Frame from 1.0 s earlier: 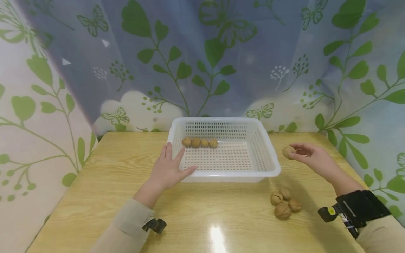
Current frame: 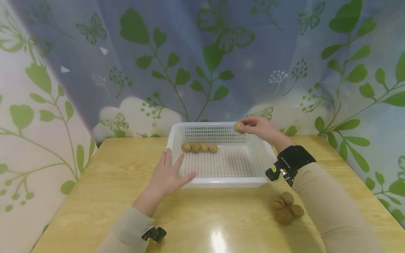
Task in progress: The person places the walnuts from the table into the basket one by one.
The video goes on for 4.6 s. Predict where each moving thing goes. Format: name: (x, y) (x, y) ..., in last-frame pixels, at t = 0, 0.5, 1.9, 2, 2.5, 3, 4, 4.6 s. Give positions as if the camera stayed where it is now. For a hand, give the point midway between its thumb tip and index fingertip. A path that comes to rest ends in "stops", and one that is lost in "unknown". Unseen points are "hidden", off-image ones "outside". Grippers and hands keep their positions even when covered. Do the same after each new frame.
brown walnut: (239, 127) (231, 131) (223, 147) stops
brown walnut: (287, 198) (287, 198) (287, 198) (287, 198) (287, 198) (287, 198) (287, 197) (291, 184)
right hand: (238, 126) (229, 128) (225, 134) (228, 133) (241, 132) (267, 149) (281, 193) (286, 178)

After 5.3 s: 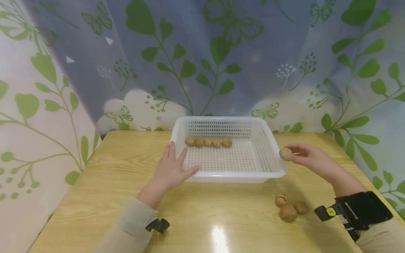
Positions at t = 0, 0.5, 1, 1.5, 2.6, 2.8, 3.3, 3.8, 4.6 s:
brown walnut: (285, 153) (258, 134) (246, 123) (241, 125) (235, 141) stops
right hand: (282, 150) (256, 132) (244, 122) (239, 124) (237, 135) (237, 129) (258, 128) (281, 156) (293, 203)

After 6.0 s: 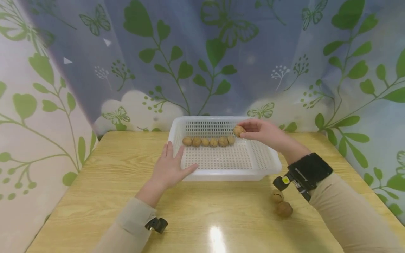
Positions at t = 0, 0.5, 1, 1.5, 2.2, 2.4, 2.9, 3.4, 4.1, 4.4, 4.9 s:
brown walnut: (239, 131) (209, 132) (198, 136) (192, 147) stops
cracked brown walnut: (277, 197) (277, 197) (277, 197) (277, 197) (277, 197) (277, 197) (277, 197) (277, 197) (277, 196) (279, 190) (286, 173)
right hand: (236, 131) (208, 131) (198, 135) (193, 147) (200, 139) (211, 134) (254, 152) (284, 178) (272, 189) (274, 183) (282, 167)

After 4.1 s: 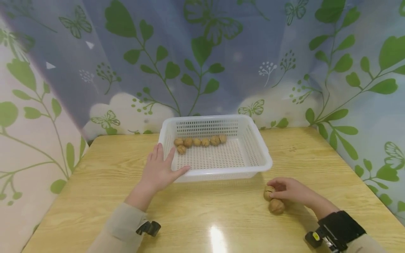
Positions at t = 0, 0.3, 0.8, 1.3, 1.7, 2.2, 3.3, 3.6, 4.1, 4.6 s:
cracked brown walnut: (269, 193) (271, 186) (276, 169) (242, 136) (219, 125) (203, 124) (190, 150) stops
right hand: (265, 186) (266, 180) (272, 164) (241, 133) (217, 124) (204, 124) (194, 139) (204, 134) (236, 145) (271, 164)

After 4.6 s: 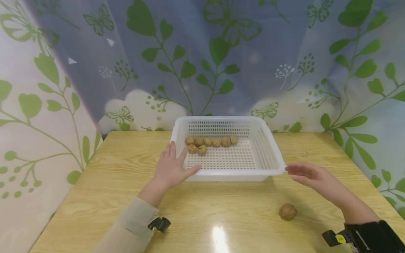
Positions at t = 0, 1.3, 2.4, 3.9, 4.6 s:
large brown walnut: (287, 212) (282, 182) (232, 126) (214, 146) (213, 148)
right hand: (285, 169) (279, 178) (231, 125) (214, 144) (229, 132)

